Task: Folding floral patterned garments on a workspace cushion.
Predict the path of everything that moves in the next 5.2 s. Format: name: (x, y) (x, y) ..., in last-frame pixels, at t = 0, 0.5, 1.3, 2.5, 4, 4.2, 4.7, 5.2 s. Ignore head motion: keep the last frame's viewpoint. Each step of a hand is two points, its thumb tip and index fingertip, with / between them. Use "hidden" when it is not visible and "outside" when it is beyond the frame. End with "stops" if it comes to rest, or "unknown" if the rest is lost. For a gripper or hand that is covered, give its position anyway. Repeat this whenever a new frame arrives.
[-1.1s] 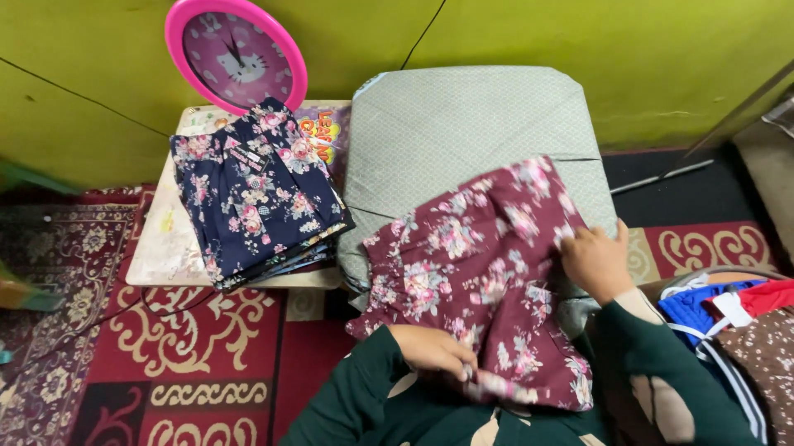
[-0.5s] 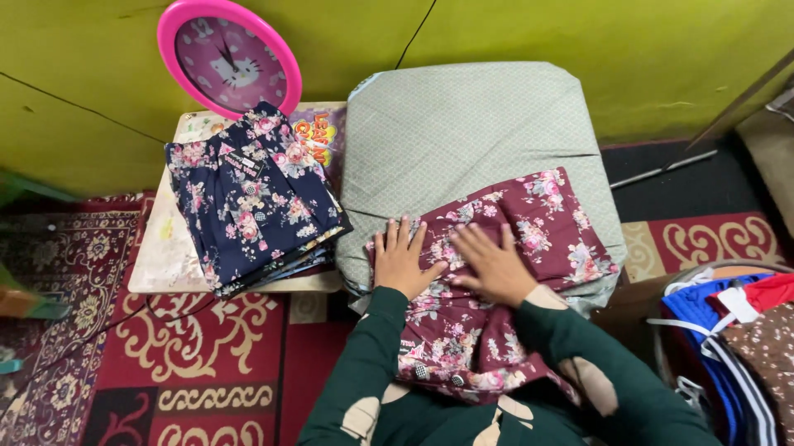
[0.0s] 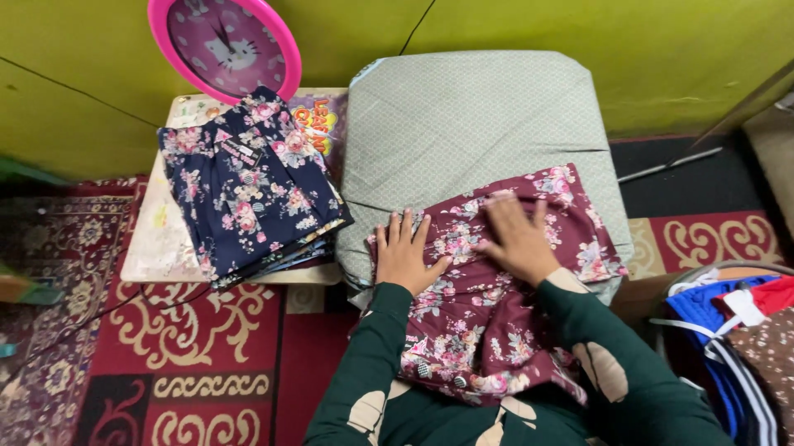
maroon floral shorts: (494, 282) (489, 286) (482, 320) (464, 199) (461, 188) (454, 190) (466, 273) (467, 272)
left hand: (449, 261)/(427, 216) (442, 260)/(422, 216) (386, 298)/(387, 286) (397, 273)/(394, 264) (470, 291)/(470, 265) (475, 283)/(470, 277) (435, 299)/(437, 291) (437, 244)/(416, 208)
right hand: (475, 243)/(487, 199) (550, 197)/(552, 188) (536, 325)/(547, 315) (608, 288)/(613, 277) (540, 199)/(543, 172) (548, 203)/(544, 191) (561, 291)/(563, 277) (470, 244)/(477, 201)

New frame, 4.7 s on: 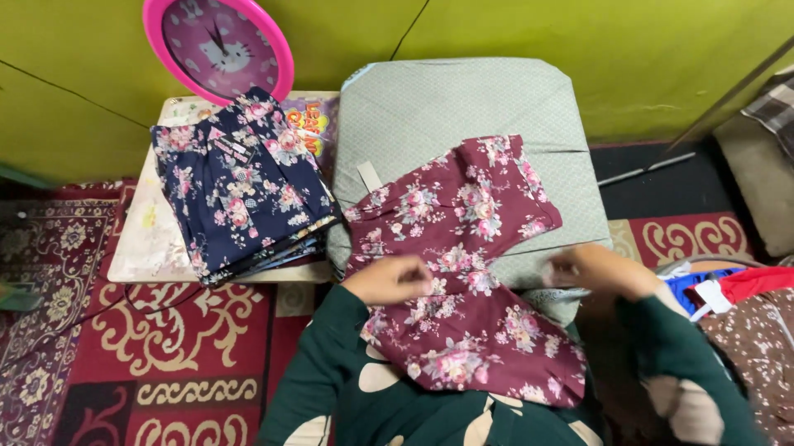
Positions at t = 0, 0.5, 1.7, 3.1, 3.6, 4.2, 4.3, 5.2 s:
maroon floral shorts: (457, 266) (458, 267) (457, 278) (497, 117) (462, 196) stops
left hand: (427, 291)/(429, 284) (428, 240)/(408, 206) (414, 230)/(393, 196) (362, 182)/(377, 171) (385, 265)/(383, 256) (463, 261)/(454, 223) (463, 261)/(454, 223) (491, 291)/(491, 256)
right hand: (548, 283)/(550, 270) (461, 240)/(466, 198) (506, 182)/(512, 172) (597, 153)/(601, 139) (589, 276)/(597, 272) (502, 248)/(514, 212) (535, 239)/(554, 210) (542, 195)/(545, 171)

